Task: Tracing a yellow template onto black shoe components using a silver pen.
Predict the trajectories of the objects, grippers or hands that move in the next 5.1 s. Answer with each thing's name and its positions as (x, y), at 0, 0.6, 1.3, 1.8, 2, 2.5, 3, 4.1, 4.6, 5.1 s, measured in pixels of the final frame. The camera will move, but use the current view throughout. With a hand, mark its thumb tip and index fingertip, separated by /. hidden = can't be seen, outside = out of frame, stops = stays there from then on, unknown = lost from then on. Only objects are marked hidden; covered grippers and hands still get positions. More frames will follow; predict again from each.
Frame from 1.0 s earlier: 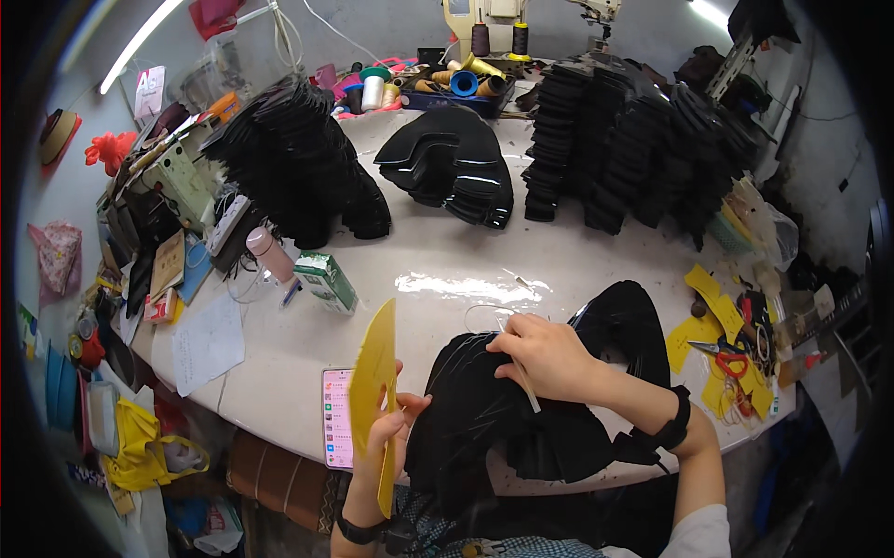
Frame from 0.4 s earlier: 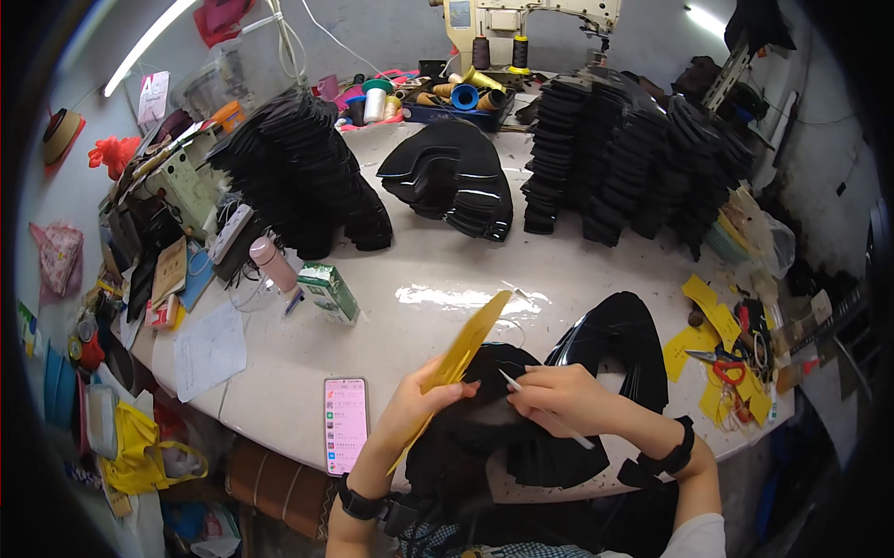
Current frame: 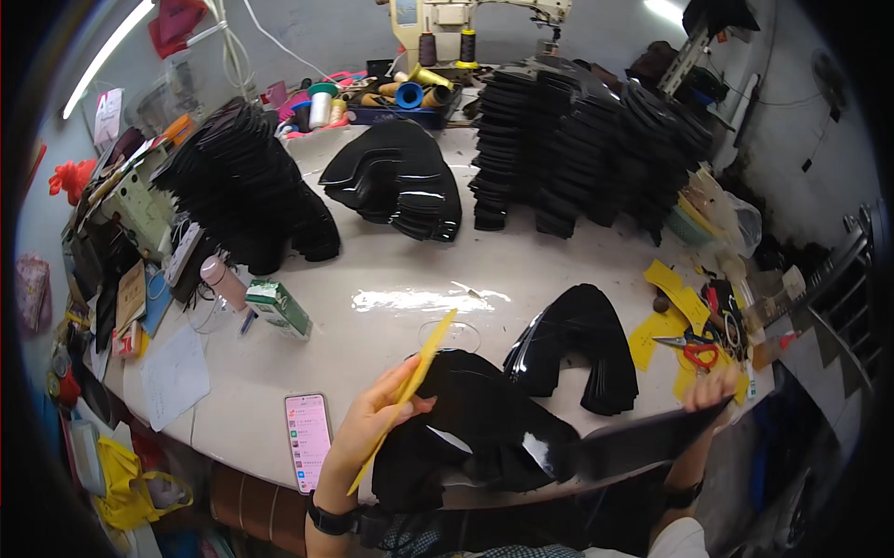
yellow template: (415, 382) (392, 388) (465, 417) (446, 404) (450, 409) (451, 411) (450, 410) hidden (457, 413) (455, 412)
silver pen: hidden hidden (541, 419) (537, 410) (535, 417) (512, 433) (516, 432) (473, 391) (513, 365) (530, 351)
black shoe upper piece: (636, 444) (572, 325) (565, 323) stops
left hand: (402, 409)/(418, 382) (401, 414)/(414, 380) (461, 472)/(430, 433) (432, 457)/(424, 424) stops
right hand: (730, 387)/(722, 388) (583, 297)/(589, 290) (519, 424)/(518, 386) (517, 412)/(513, 382) (517, 421)/(517, 394) (500, 433)/(486, 413) (499, 427)/(485, 408) (434, 414)/(447, 409) (478, 383)/(490, 380) (490, 370)/(499, 369)

